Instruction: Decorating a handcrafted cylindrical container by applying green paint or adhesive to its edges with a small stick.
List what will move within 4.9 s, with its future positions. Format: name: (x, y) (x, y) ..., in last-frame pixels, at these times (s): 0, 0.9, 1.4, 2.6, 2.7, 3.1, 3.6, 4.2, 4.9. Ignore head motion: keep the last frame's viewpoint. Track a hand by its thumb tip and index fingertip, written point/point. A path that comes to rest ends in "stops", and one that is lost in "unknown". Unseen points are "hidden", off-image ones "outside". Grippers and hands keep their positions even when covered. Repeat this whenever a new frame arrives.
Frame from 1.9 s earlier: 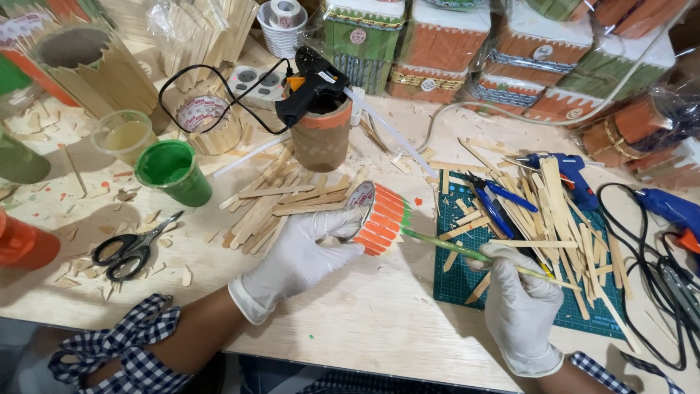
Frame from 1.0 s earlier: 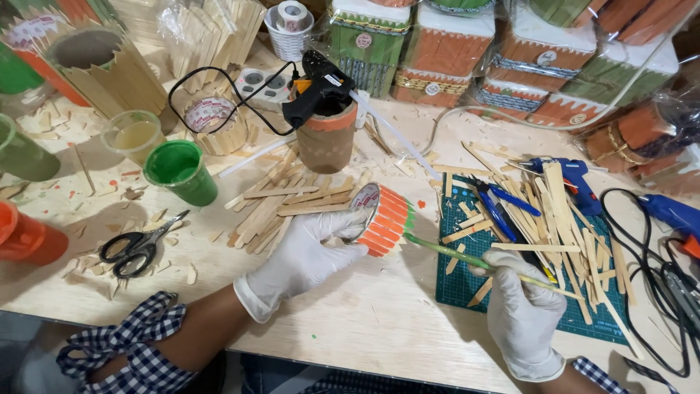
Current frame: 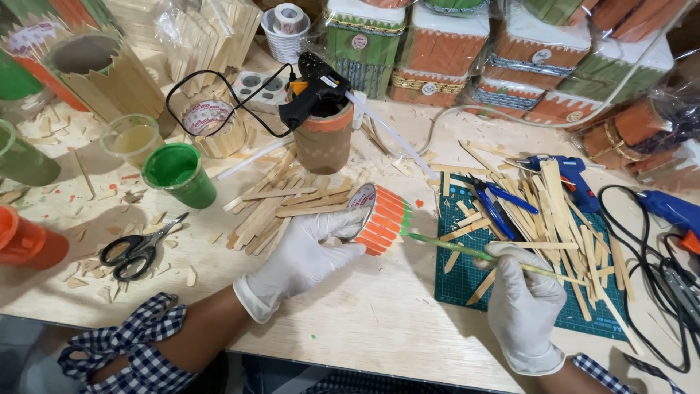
right hand: (504, 261)/(499, 255) (495, 266)/(490, 253) (495, 267)/(489, 257) (493, 270)/(488, 257) (492, 270)/(487, 257) (499, 269)/(492, 263) (492, 272)/(487, 260) (495, 269)/(489, 260) (503, 272)/(499, 262)

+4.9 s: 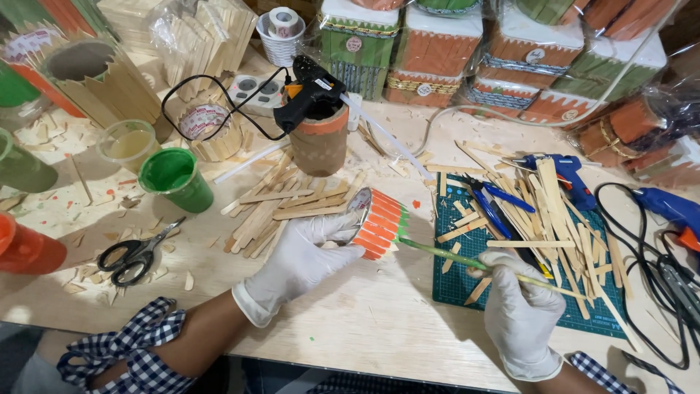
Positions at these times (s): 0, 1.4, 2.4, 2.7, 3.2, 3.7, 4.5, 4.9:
green-stained paintbrush: (493, 269) (500, 269) (481, 263) (484, 272) stops
right hand: (499, 272)/(495, 262) (508, 271)/(503, 263) (485, 264)/(481, 251) (491, 278)/(493, 268) (496, 279)/(490, 269) (487, 284)/(483, 268) (493, 279)/(487, 270) (491, 278)/(496, 273)

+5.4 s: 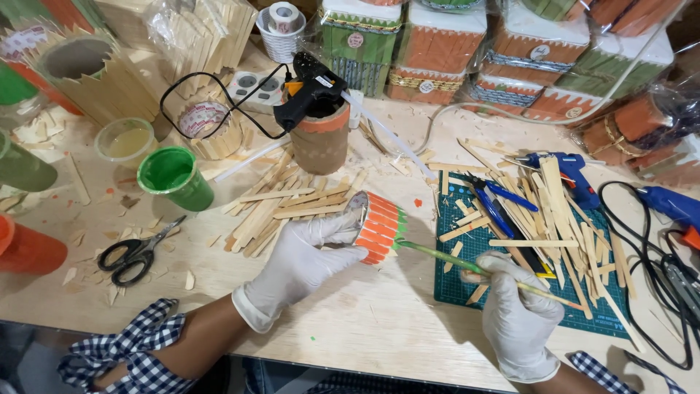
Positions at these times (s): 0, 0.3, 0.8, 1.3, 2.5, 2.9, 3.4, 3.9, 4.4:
orange popsicle-stick container with green tips: (377, 227) (377, 227) (378, 227) (378, 228) (393, 231) (390, 245) (375, 296) (371, 233) (373, 223)
green-stained paintbrush: (488, 274) (486, 275) (487, 275) (486, 276) (563, 223) (576, 221) (573, 220) (571, 227) (560, 230)
left hand: (365, 254)/(365, 210) (365, 253)/(364, 209) (366, 254)/(366, 211) (367, 254)/(367, 211) (355, 245)/(363, 236) (359, 255)/(354, 251) (350, 289)/(350, 280) (364, 245)/(374, 212) (383, 246)/(393, 220)
right hand: (498, 278)/(492, 265) (495, 279)/(487, 269) (495, 280)/(490, 266) (491, 285)/(508, 284) (581, 220)/(576, 212) (595, 216)/(584, 204) (588, 218)/(577, 207) (580, 227)/(575, 222) (571, 227)/(569, 227)

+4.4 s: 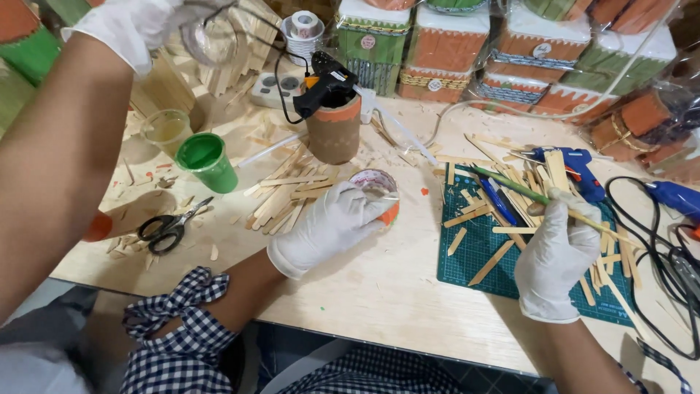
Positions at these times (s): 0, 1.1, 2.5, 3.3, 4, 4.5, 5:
green-stained paintbrush: (547, 201) (538, 201) (537, 214) (364, 283) (367, 254) (393, 230) (475, 188)
bright green paint cup: (206, 163) (206, 163) (208, 155) (326, 280) (335, 277) (335, 272) (210, 169)
left hand: (385, 220)/(394, 195) (384, 219)/(373, 224) (231, 165)/(197, 148) (321, 271)/(293, 256) (343, 275)/(314, 243) (347, 282)/(314, 246) (243, 185)/(205, 153)
right hand: (557, 198)/(555, 199) (547, 203)/(542, 193) (559, 216)/(548, 204) (340, 287)/(332, 282) (339, 268)/(330, 262) (390, 230)/(378, 232) (494, 180)/(476, 179)

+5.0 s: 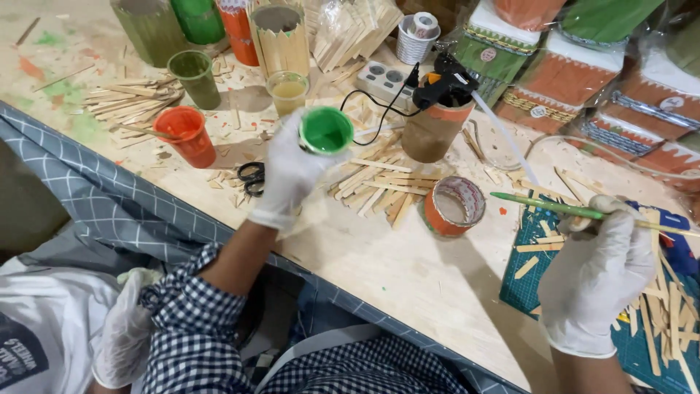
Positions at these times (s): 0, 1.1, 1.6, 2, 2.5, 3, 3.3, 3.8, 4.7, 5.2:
orange popsicle-stick container with green tips: (454, 207) (454, 207) (461, 206) (466, 205) (471, 193) (463, 188) stops
green-stained paintbrush: (596, 214) (659, 215) (661, 206) (653, 204) (638, 247) (565, 269) (558, 273) (553, 281) (540, 277) (538, 275)
bright green paint cup: (325, 132) (310, 120) stops
left hand: (355, 154)/(329, 116) (363, 177)/(361, 151) (451, 217)/(440, 218) (466, 220)/(438, 209) (474, 175)/(476, 170) (463, 176)/(466, 172) (461, 178)/(463, 170) (461, 181)/(464, 171) stops
right hand: (621, 211)/(600, 206) (691, 215)/(672, 209) (687, 206)/(673, 200) (677, 204)/(660, 197) (662, 252)/(640, 235) (571, 277)/(561, 259) (564, 278)/(553, 266) (555, 285)/(542, 271) (540, 281)/(529, 269) (537, 282)/(525, 264)

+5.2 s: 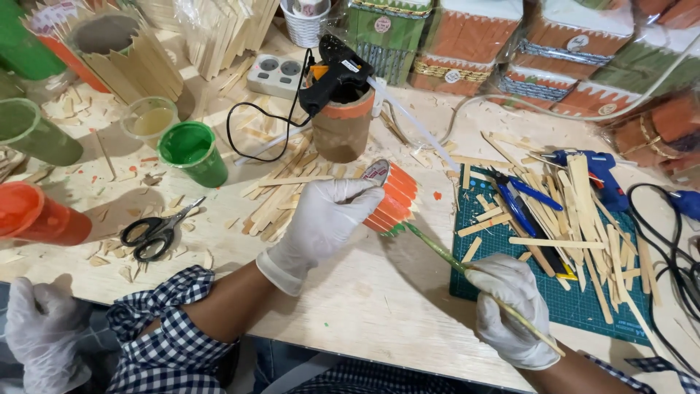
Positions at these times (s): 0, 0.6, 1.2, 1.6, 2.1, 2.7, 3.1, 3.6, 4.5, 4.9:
green-stained paintbrush: (482, 286) (485, 289) (483, 286) (484, 285) (485, 287) (482, 287) (487, 287) (488, 289) (489, 289) (496, 293)
right hand: (482, 294)/(467, 274) (481, 291)/(466, 274) (484, 291)/(469, 275) (485, 293)/(474, 278) (489, 287)/(473, 279) (482, 292)/(468, 277) (490, 287)/(474, 277) (490, 280)/(472, 276) (494, 289)/(478, 280) (495, 296)/(482, 280)

